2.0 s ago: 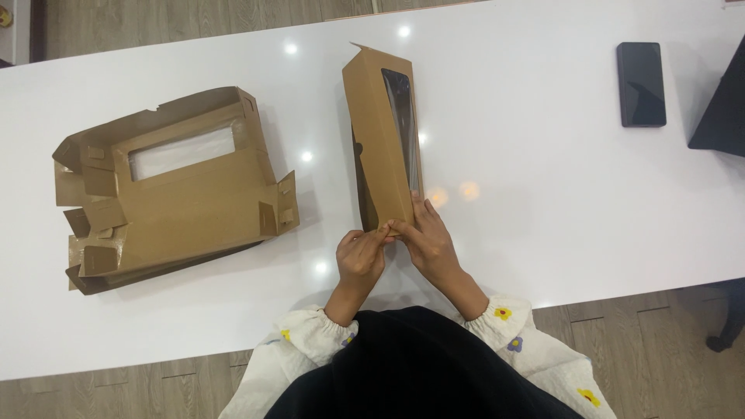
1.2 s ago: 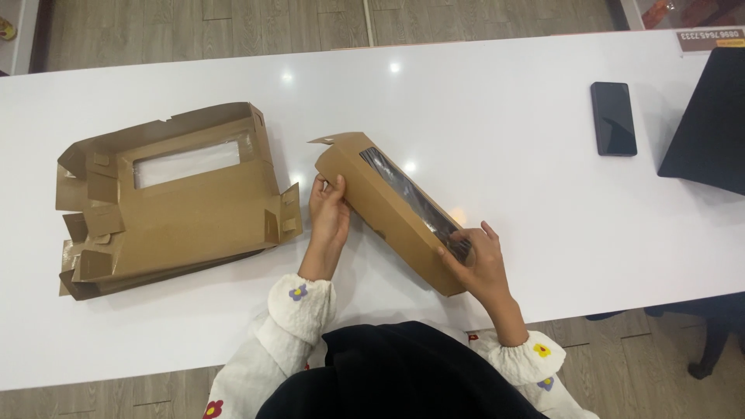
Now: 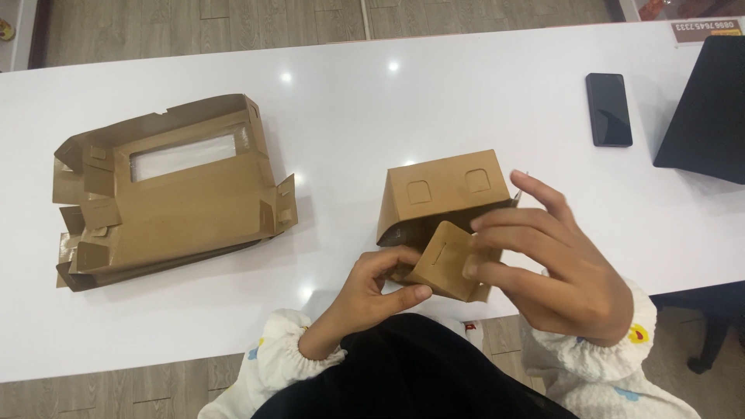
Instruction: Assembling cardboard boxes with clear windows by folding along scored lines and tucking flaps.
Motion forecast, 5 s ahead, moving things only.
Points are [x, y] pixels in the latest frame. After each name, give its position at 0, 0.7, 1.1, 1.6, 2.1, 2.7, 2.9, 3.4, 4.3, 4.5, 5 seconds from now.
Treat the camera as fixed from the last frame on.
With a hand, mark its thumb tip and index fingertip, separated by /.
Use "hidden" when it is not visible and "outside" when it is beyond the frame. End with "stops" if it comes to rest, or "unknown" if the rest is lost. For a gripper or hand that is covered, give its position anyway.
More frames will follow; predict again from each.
brown cardboard box with clear window: [447, 221] [465, 247] [456, 231] [447, 232] [443, 230] [445, 235] [439, 228] [430, 220] [432, 204] [429, 198] [423, 205]
left hand: [430, 289]/[434, 269] [438, 277]/[418, 286] [453, 292]/[449, 288] [450, 289]/[464, 283] [449, 287]/[465, 268] [453, 282]/[456, 275] [457, 279]/[460, 278] [455, 284]/[461, 277] [433, 262]/[449, 238] [435, 256]/[450, 235] [426, 257]/[443, 228]
right hand: [495, 260]/[474, 264] [513, 309]/[490, 300] [475, 304]/[472, 300] [488, 304]/[475, 299] [478, 302]/[473, 293] [464, 291]/[461, 291] [466, 295]/[462, 290] [459, 285]/[465, 296] [446, 255]/[450, 258] [454, 244]/[450, 256] [454, 257]/[444, 253]

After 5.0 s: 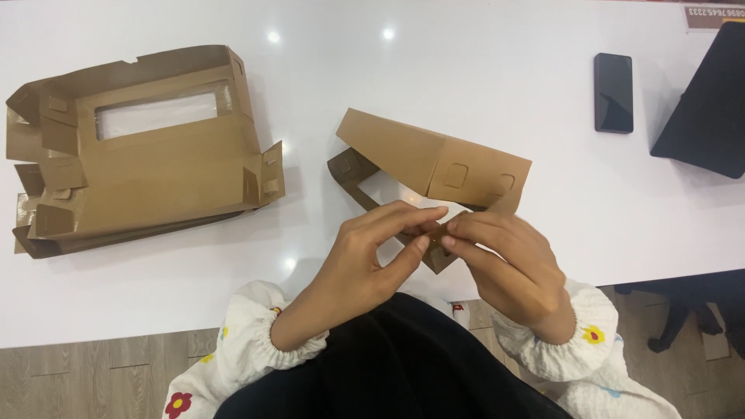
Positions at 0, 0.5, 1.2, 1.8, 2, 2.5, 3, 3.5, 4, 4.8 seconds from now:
brown cardboard box with clear window: [428, 184] [416, 178] [413, 158] [410, 187] [406, 193] [413, 199] [395, 191] [388, 188] [404, 195] [425, 213]
left hand: [428, 240]/[449, 210] [418, 234]/[425, 203] [413, 230]/[428, 201] [323, 202]/[286, 162] [336, 197]/[279, 155] [344, 227]/[307, 172] [326, 185]/[295, 158] [315, 164]/[305, 148] [335, 192]/[320, 165] [354, 208]/[347, 191]
right hand: [458, 241]/[448, 237] [434, 229]/[434, 216] [428, 215]/[432, 226] [538, 209]/[517, 220] [516, 221]/[507, 223] [536, 226]/[491, 196] [488, 177]/[479, 165] [469, 157]/[463, 157] [498, 176]/[493, 168] [391, 221]/[387, 185]

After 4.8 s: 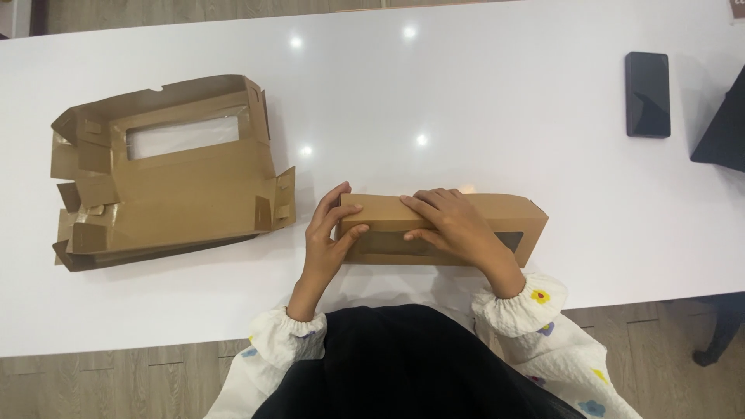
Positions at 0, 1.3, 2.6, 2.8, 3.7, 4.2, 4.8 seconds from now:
brown cardboard box with clear window: [440, 229] [439, 249] [422, 248] [421, 251] [421, 251] [412, 258] [406, 270]
left hand: [367, 225]/[360, 208] [375, 244]/[373, 225] [339, 227]/[341, 225] [345, 226]/[348, 224] [366, 228]/[358, 221] [401, 233]/[398, 228] [402, 254]/[397, 250]
right hand: [406, 237]/[402, 200] [389, 246]/[383, 224] [399, 226]/[404, 207] [470, 215]/[476, 209] [458, 220]/[470, 216] [432, 234]/[431, 226] [408, 253]/[409, 252]

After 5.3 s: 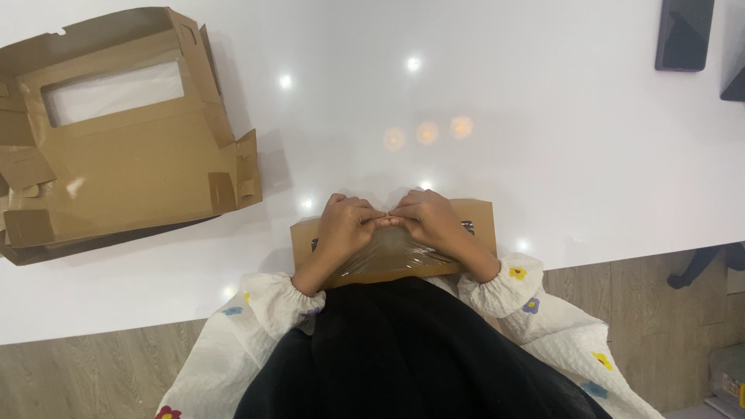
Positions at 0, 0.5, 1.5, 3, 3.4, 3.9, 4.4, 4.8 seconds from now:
brown cardboard box with clear window: [392, 242] [392, 242] [393, 245] [393, 238] [392, 235] [391, 231] [392, 219] [399, 166]
black smartphone: [683, 33] [683, 33] [683, 33] [683, 33] [690, 14] stops
left hand: [388, 222]/[384, 217] [389, 221]/[385, 216] [344, 228]/[344, 219] [316, 230]/[320, 217] [316, 230]/[320, 218] [316, 226]/[316, 213] [326, 247]/[279, 214] [328, 189]/[298, 153]
right hand: [388, 221]/[390, 220] [387, 222]/[388, 220] [416, 215]/[412, 209] [673, 15]/[731, 27] [656, 17]/[716, 9] [653, 11]/outside [469, 208]/[492, 177] [477, 161]/[508, 133]

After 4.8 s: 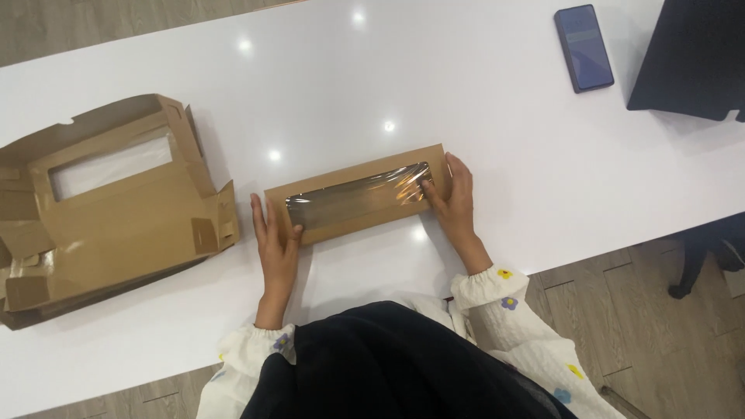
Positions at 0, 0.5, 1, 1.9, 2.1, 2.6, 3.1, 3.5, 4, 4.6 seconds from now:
brown cardboard box with clear window: [359, 196] [361, 199] [360, 199] [357, 196] [357, 195] [354, 187] [352, 183] [351, 181] [353, 176] [351, 174]
left hand: [299, 223]/[268, 194] [339, 247]/[340, 222] [337, 237]/[340, 229] [349, 226]/[351, 219] [351, 221]/[352, 219] [347, 212]/[348, 212] [334, 216]/[329, 213] [333, 217]/[328, 209] [274, 221]/[265, 218] [279, 216]/[273, 222]
right hand: [427, 183]/[448, 156] [391, 226]/[385, 215] [389, 222]/[384, 215] [360, 225]/[360, 217] [360, 221]/[358, 216] [359, 211]/[354, 207] [356, 209]/[354, 204] [356, 213]/[354, 201] [437, 177]/[444, 168] [423, 170]/[433, 165]

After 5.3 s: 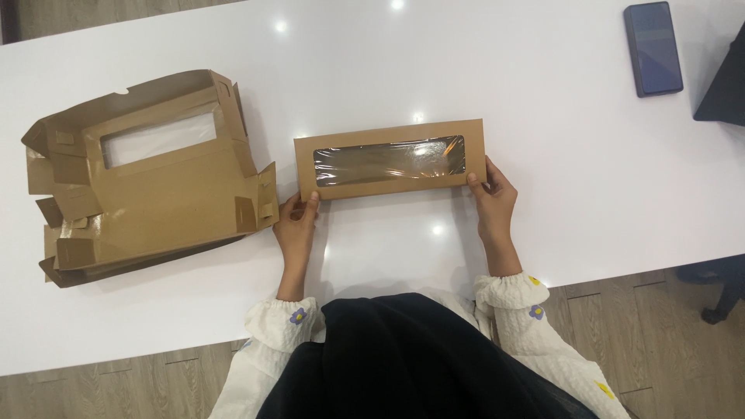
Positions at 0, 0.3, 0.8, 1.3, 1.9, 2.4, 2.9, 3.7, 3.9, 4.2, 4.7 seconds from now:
brown cardboard box with clear window: [390, 159] [391, 165] [394, 179] [403, 202] [402, 196] [403, 203] [403, 203] [389, 214] stops
left hand: [315, 192]/[301, 196] [313, 189]/[293, 184] [310, 194]/[304, 191] [315, 192]/[309, 188] [313, 206]/[301, 178] [328, 217]/[312, 186] [329, 207]/[313, 192] [396, 232]/[394, 198] [393, 233]/[394, 198] [387, 230]/[390, 200] [386, 221]/[390, 199]
right hand: [464, 170]/[480, 154] [465, 186]/[484, 155] [486, 184]/[489, 174] [500, 167]/[483, 159] [496, 198]/[498, 159] [486, 190]/[489, 168] [477, 188]/[492, 168] [467, 176]/[478, 170] [465, 176]/[483, 161] [401, 223]/[394, 208] [399, 208]/[388, 203]

